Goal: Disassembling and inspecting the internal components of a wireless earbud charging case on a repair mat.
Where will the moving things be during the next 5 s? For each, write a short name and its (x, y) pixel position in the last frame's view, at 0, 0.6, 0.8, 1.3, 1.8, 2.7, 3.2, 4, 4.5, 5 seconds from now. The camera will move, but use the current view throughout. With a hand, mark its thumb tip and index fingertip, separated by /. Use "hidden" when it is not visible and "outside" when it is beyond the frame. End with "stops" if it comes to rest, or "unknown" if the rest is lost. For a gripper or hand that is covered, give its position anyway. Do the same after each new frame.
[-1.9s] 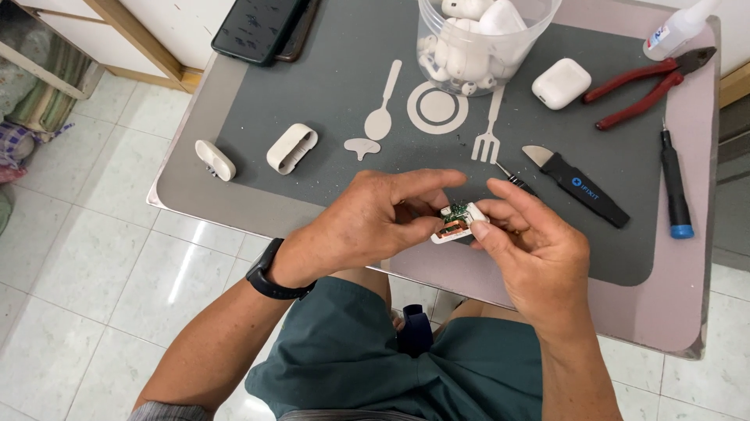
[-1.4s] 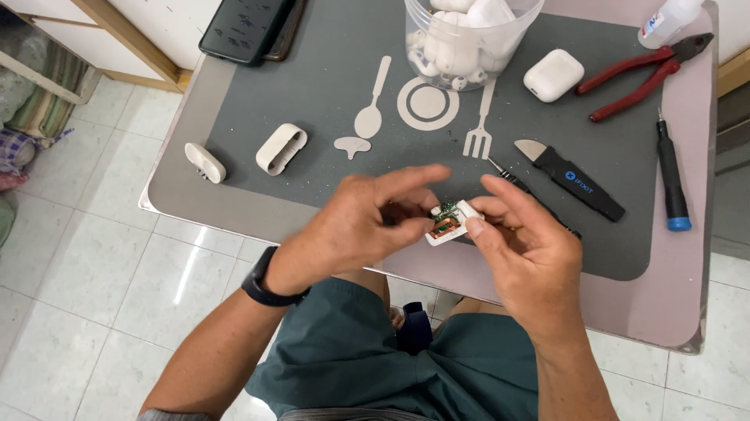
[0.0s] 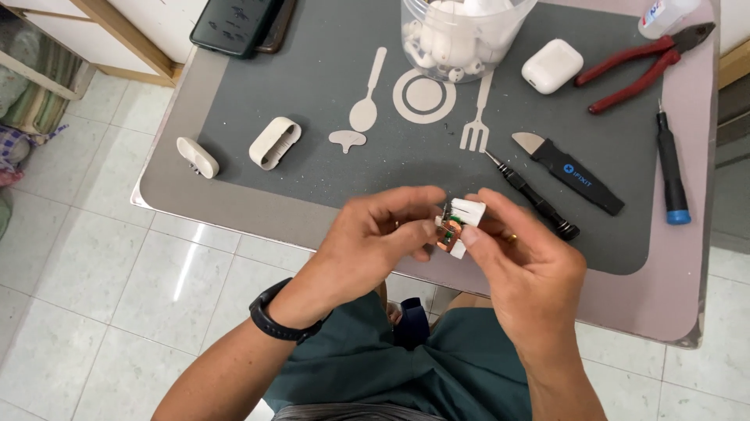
white earbud case inner assembly with green circuit board: (459, 227) (466, 238) (477, 251) (471, 243) (471, 242) (490, 241) (487, 239) (456, 235) stops
left hand: (434, 224)/(448, 196) (465, 266)/(465, 210) (458, 262)/(469, 226) (438, 235)/(451, 202) (449, 243)/(454, 201) (463, 259)/(464, 202) (496, 274)/(472, 209) (443, 230)/(461, 185) (443, 223)/(453, 186) (440, 226)/(450, 189)
right hand: (467, 234)/(485, 195) (473, 255)/(495, 223) (487, 251)/(507, 220) (493, 240)/(506, 209) (490, 237)/(506, 206) (514, 241)/(526, 205) (490, 230)/(480, 195) (470, 249)/(484, 210) (476, 248)/(496, 219) (485, 245)/(505, 211)

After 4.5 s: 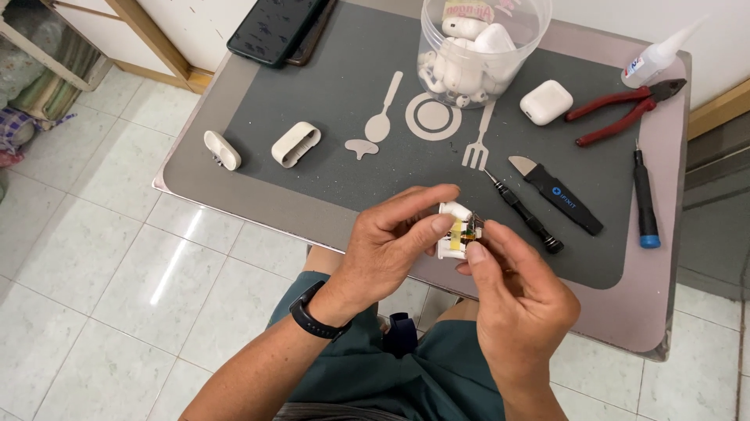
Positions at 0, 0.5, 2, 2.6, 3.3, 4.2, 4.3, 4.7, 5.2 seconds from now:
white earbud case inner assembly with green circuit board: (457, 230) (459, 232) (449, 221) (449, 232) (443, 219) (455, 229) (455, 229) (458, 232) (470, 231)
left hand: (447, 222)/(458, 191) (444, 225)/(454, 194) (438, 224)/(447, 202) (429, 240)/(435, 247) (442, 238)/(422, 204) (440, 226)/(446, 191) (439, 225)/(443, 189) (445, 225)/(452, 197) (453, 230)/(460, 196)
right hand: (473, 249)/(492, 224) (481, 246)/(501, 218) (448, 242)/(477, 198) (437, 260)/(473, 224) (458, 244)/(465, 212) (463, 240)/(495, 194) (464, 240)/(494, 194) (466, 237)/(495, 197) (471, 244)/(524, 182)

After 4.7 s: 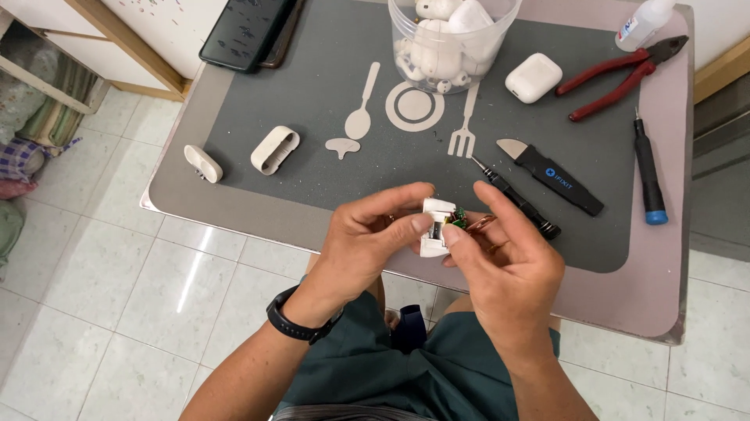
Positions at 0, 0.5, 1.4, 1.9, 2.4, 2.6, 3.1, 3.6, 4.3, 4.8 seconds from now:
left hand: (425, 222)/(432, 191) (434, 226)/(440, 189) (426, 236)/(428, 185) (435, 230)/(432, 198) (425, 235)/(433, 208) (429, 247)/(416, 191) (419, 233)/(421, 197) (412, 230)/(413, 193) (429, 232)/(428, 178) (427, 237)/(432, 180)
right hand: (450, 232)/(478, 187) (455, 239)/(505, 169) (468, 240)/(512, 186) (450, 235)/(457, 204) (468, 230)/(453, 211) (461, 239)/(455, 214) (445, 238)/(453, 196) (452, 231)/(464, 183) (452, 236)/(459, 195) (438, 251)/(455, 198)

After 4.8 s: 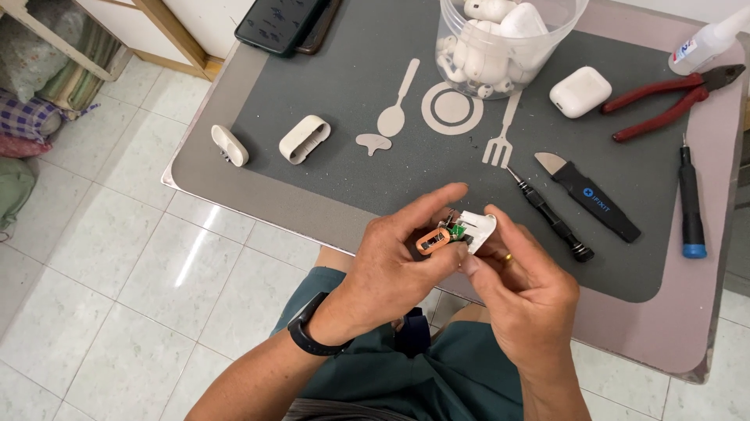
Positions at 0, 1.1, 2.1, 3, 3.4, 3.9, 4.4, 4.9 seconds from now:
white earbud case inner assembly with green circuit board: (465, 233) (487, 228) (433, 228) (437, 223) stops
left hand: (458, 247)/(468, 189) (472, 248)/(478, 211) (409, 230)/(430, 197) (412, 220)/(432, 211) (412, 248)/(424, 226) (437, 238)/(416, 248) (451, 262)/(443, 257) (428, 248)/(425, 226)
right hand: (465, 263)/(489, 210) (481, 255)/(514, 201) (484, 251)/(488, 219) (455, 231)/(452, 210) (456, 233)/(446, 232) (449, 228)/(447, 215) (462, 229)/(451, 214) (461, 244)/(456, 219)

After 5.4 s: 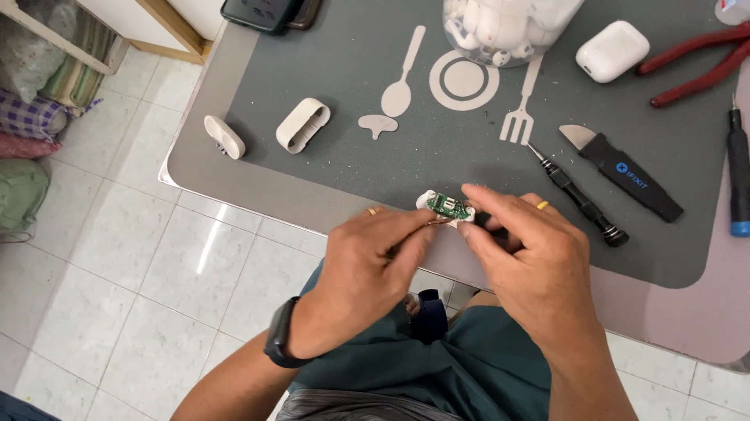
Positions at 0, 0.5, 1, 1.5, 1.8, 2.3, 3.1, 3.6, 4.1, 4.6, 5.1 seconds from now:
white earbud case inner assembly with green circuit board: (445, 208) (448, 213) (454, 221) (454, 223) (455, 223) (452, 221) (442, 223) (440, 222) (440, 221) (440, 222) (435, 225)
left hand: (427, 229)/(438, 216) (428, 230)/(440, 233) (439, 242)/(450, 213) (438, 229)/(455, 214) (439, 229)/(455, 214) (441, 225)/(444, 220) (422, 237)/(441, 216) (419, 228)/(437, 209) (420, 231)/(436, 210) (418, 229)/(443, 206) (416, 233)/(438, 209)
right hand: (466, 227)/(465, 194) (472, 227)/(472, 182) (473, 230)/(467, 190) (472, 231)/(471, 190) (473, 232)/(470, 196) (464, 226)/(461, 217) (470, 221)/(459, 235) (467, 220)/(459, 233) (466, 222)/(456, 232) (465, 225)/(461, 201) (455, 220)/(449, 219)

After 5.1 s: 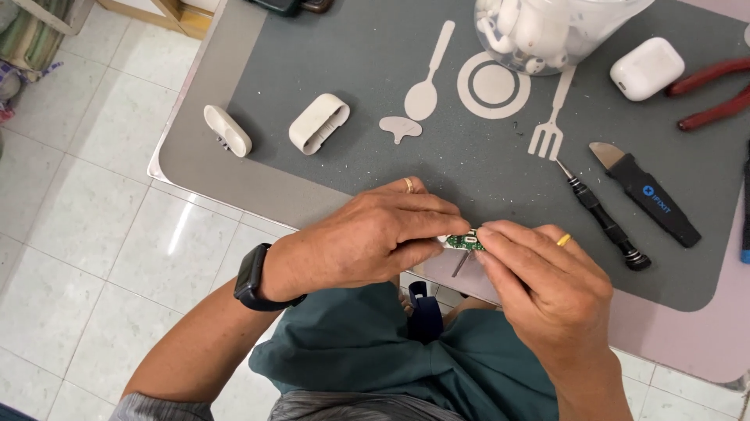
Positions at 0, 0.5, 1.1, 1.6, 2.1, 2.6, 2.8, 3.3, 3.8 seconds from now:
white earbud case inner assembly with green circuit board: (465, 241) (468, 241) (467, 240) (476, 242) (476, 242) (480, 244) (480, 246) (483, 245) (473, 240)
left hand: (445, 249)/(470, 226) (449, 249)/(472, 225) (451, 248)/(471, 224) (464, 251)/(480, 229) (461, 248)/(486, 229) (458, 276)/(478, 237) (457, 262)/(479, 239) (465, 252)/(477, 238) (458, 246)/(476, 227)
right hand: (485, 236)/(481, 236) (487, 238)/(483, 236) (491, 242)/(486, 236) (493, 249)/(498, 213) (493, 248)/(494, 221) (495, 251)/(492, 223) (496, 250)/(493, 222) (484, 246)/(485, 225) (482, 259)/(488, 221)

